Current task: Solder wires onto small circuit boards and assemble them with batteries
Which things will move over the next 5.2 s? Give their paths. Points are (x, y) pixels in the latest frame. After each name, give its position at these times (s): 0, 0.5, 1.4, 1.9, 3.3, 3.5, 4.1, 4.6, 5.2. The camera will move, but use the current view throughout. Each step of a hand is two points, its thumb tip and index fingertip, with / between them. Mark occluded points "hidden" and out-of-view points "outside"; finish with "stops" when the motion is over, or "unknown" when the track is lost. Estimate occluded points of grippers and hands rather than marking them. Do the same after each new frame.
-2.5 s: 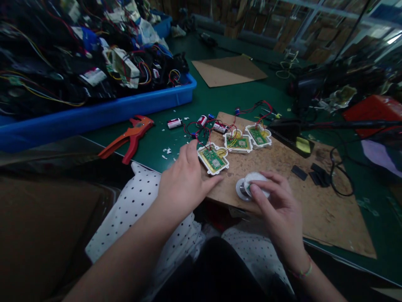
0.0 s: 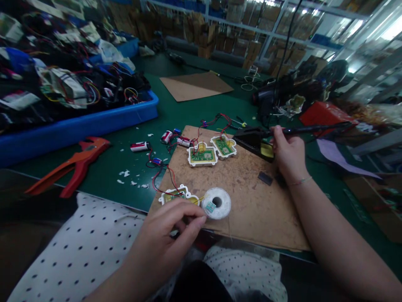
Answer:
black and red soldering iron: (293, 132) (309, 150) (263, 206) (258, 205) (255, 204) (255, 205) (261, 200) (267, 195) (227, 200)
right hand: (279, 125)/(273, 130) (331, 145)/(316, 148) (276, 194)/(273, 202) (266, 194)/(268, 202) (261, 192)/(264, 203) (260, 193)/(263, 202) unknown

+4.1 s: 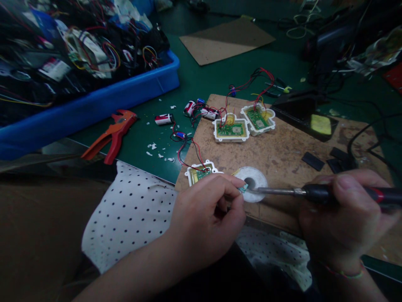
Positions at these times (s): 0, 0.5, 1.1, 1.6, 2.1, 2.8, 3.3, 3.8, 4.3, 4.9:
white solder wire spool: (252, 184) (252, 184) (250, 184) (247, 186) (246, 185) (243, 186) (240, 187) (241, 187) (245, 186) (247, 185)
circuit board in white housing with wired battery: (203, 174) (201, 176) (198, 177) (203, 190) (205, 190) (208, 187) (208, 187) (205, 187) (194, 178) (208, 190)
black and red soldering iron: (340, 189) (361, 182) (293, 177) (293, 178) (291, 180) (285, 177) (280, 178) (281, 178) (285, 176) (287, 178)
left hand: (234, 197)/(239, 203) (235, 197)/(238, 203) (236, 199)/(239, 204) (213, 187)/(217, 183) (214, 187)/(220, 180) (206, 183)/(214, 179) (209, 184)/(215, 182) (203, 181)/(209, 179) (225, 197)/(227, 196) (226, 199)/(231, 200)

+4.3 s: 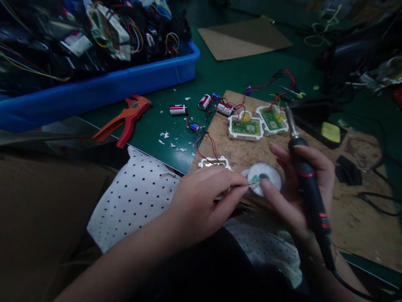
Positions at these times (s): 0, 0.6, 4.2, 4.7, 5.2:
circuit board in white housing with wired battery: (214, 169) (227, 181) (216, 167) stops
black and red soldering iron: (307, 174) (308, 175) hidden (338, 192) (328, 187)

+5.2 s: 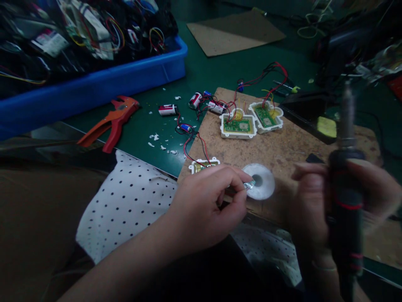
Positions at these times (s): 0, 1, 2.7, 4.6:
white solder wire spool: (258, 181) (248, 183) (245, 184) (258, 181)
circuit board in white housing with wired battery: (205, 169) (210, 184) (202, 179) (203, 168)
black and red soldering iron: (322, 188) (295, 178) (286, 173) hidden
left hand: (238, 194)/(239, 198) (216, 179)/(221, 170) (217, 177)/(220, 178) (237, 193)/(237, 199)

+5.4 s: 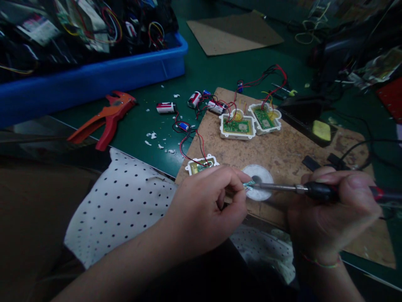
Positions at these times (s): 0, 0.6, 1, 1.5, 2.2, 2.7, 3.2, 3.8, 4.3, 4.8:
circuit board in white housing with wired battery: (202, 169) (202, 169) (202, 168) (202, 169) (202, 168) (214, 178) (203, 169) (202, 168) stops
black and red soldering iron: (327, 191) (323, 191) (322, 191) (330, 191) (299, 178) (300, 176) (300, 176) (299, 175) (300, 177) (349, 181)
left hand: (237, 194)/(236, 202) (237, 195)/(237, 202) (237, 194)/(238, 200) (238, 193)/(239, 199) (239, 194)/(240, 198) (233, 178)/(232, 164) (236, 184)/(237, 188) (240, 191)/(242, 196) stops
right hand: (342, 177)/(323, 190) (337, 178)/(321, 189) (335, 178)/(322, 188) (359, 181)/(330, 189) (255, 189)/(293, 151) (253, 190)/(290, 150) (255, 191)/(290, 152) (254, 191)/(289, 152) (254, 190)/(291, 152) outside/(360, 162)

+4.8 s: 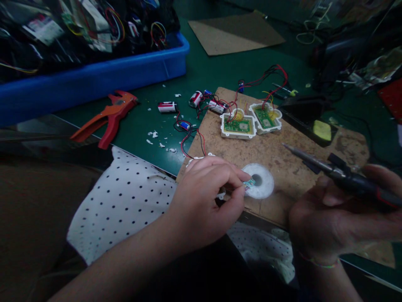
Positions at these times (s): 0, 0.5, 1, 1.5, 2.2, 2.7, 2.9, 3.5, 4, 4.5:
circuit board in white housing with wired battery: (202, 164) (202, 164) (202, 164) (203, 164) (202, 164) (202, 163) (200, 163) (196, 166) (207, 179) (216, 184)
black and red soldering iron: (349, 180) (325, 201) (320, 198) (320, 199) (338, 199) (369, 183) outside (387, 95) outside outside
tiny green circuit board: (249, 183) (249, 183) (249, 182) (249, 183) (249, 183) (250, 183) (250, 184) (250, 185) (251, 185) (245, 170)
left hand: (239, 186)/(243, 192) (239, 186)/(242, 194) (238, 188)/(240, 195) (239, 186)/(242, 194) (239, 186)/(242, 194) (239, 188)/(242, 194) (239, 188)/(242, 195) (238, 188)/(242, 196) (238, 191)/(242, 185) (236, 183)/(235, 182)
right hand: outside/(359, 161) (354, 196)/(331, 201) (343, 190)/(325, 199) (341, 189)/(326, 200) (398, 204)/(352, 198) outside/(371, 182) outside (358, 86)/(345, 101) (386, 129)/(358, 135) outside

